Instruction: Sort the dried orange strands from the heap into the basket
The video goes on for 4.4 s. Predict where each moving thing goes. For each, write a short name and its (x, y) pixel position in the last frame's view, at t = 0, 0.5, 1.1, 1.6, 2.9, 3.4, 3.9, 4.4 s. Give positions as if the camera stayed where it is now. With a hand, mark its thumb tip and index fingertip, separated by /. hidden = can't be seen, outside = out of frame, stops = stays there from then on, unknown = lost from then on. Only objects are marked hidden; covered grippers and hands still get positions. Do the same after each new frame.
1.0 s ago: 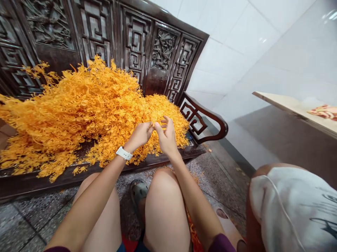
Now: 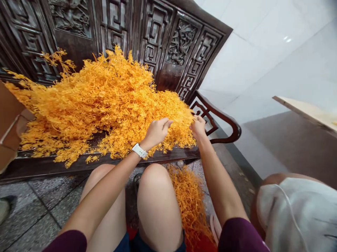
dried orange branching sprig: (173, 120) (161, 113) (173, 122) (146, 107) (148, 114) (155, 118) (139, 111) (151, 118)
left hand: (171, 122)/(169, 129) (160, 116)/(162, 116) (170, 126)/(170, 126) (147, 109)/(151, 108) (151, 113)/(150, 118) (159, 117)/(157, 123) (144, 110)/(143, 114) (156, 112)/(154, 114)
right hand: (191, 110)/(192, 118) (193, 104)/(185, 109) (181, 116)/(183, 117) (183, 168)/(188, 171) (147, 224)/(151, 226) (175, 123)/(172, 121) (150, 216)/(154, 224) (165, 143)/(163, 141)

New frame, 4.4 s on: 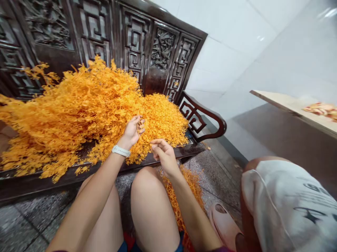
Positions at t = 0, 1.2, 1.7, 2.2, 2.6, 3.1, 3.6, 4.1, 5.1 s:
dried orange branching sprig: (140, 122) (156, 127) (147, 120) (121, 112) (130, 111) (144, 116) (119, 111) (127, 111) (132, 116)
left hand: (144, 116)/(142, 118) (160, 121)/(159, 125) (149, 117)/(148, 119) (123, 108)/(122, 110) (135, 112)/(133, 111) (148, 120)/(145, 115) (127, 112)/(123, 107) (132, 112)/(128, 107) (141, 121)/(134, 115)
right hand: (153, 145)/(153, 143) (164, 143)/(166, 140) (156, 142)/(158, 148) outside (157, 135)/(153, 134) (151, 129)/(152, 133) (133, 243)/(140, 247) (145, 182)/(147, 191) (145, 158)/(143, 162)

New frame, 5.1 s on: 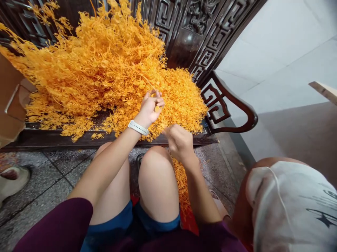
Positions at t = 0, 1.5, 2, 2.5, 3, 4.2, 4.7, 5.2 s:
dried orange branching sprig: (154, 90) (144, 84) (164, 98) (142, 81) (156, 90) (186, 112) (189, 137) hidden
left hand: (162, 97)/(156, 89) (148, 86)/(146, 85) (169, 96)/(167, 95) (149, 88)/(142, 83) (160, 91)/(157, 90) (186, 115)/(184, 116) (178, 113)/(176, 116) (154, 90)/(153, 94)
right hand: (164, 138)/(161, 142) (218, 129)/(170, 146) (168, 120)/(172, 115) (158, 247)/(158, 247) (158, 127)/(156, 122) (172, 139)/(175, 129) (197, 154)/(191, 155) (189, 169)/(188, 160)

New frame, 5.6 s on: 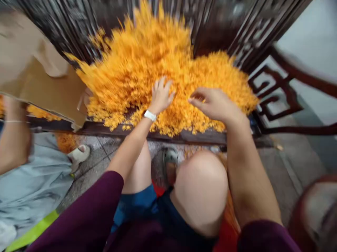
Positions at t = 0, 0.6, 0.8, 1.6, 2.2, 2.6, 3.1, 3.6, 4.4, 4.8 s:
dried orange leafy sprig: hidden hidden hidden hidden (167, 69) (166, 79) (167, 84) (179, 111) (223, 133) (185, 98)
tangled bunch of bare orange stems: (210, 185) (212, 182) (222, 180) (218, 186) stops
right hand: (189, 99)/(191, 98) (189, 195)/(186, 184) (194, 184)/(195, 176) (174, 87)/(177, 94) (172, 77)/(175, 71) (173, 88)/(172, 90) (173, 89)/(174, 91) (198, 127)/(198, 126) (286, 139)/(277, 138) (209, 187)/(204, 189)

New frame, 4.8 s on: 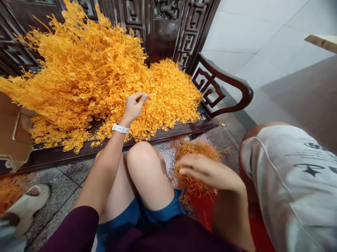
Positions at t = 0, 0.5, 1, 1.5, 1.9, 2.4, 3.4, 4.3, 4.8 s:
dried orange leafy sprig: (148, 99) (144, 94) (155, 97) (169, 110) (171, 113) (164, 111) hidden (140, 92) (145, 96)
left hand: (149, 94)/(148, 100) (140, 88)/(140, 92) (150, 92)/(148, 95) (168, 115)/(165, 116) (172, 119)/(158, 121) (166, 106)/(155, 113) unknown
right hand: (185, 170)/(182, 174) (183, 105)/(177, 103) (180, 102)/(178, 105) (199, 98)/(185, 100) (196, 98)/(183, 101) (177, 104)/(173, 112) (136, 161)/(139, 167) (173, 94)/(164, 97) (175, 92)/(172, 108)

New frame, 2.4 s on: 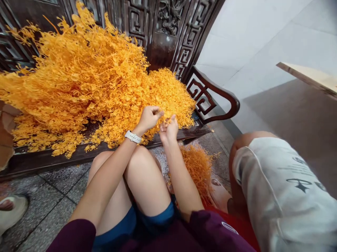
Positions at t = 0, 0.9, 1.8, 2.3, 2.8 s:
dried orange leafy sprig: (165, 117) hidden (144, 97) (148, 102) (123, 94)
right hand: (177, 111)/(173, 119) (140, 166)/(141, 173) (175, 102)/(166, 104) (178, 100)/(173, 115) (142, 152)/(147, 166)

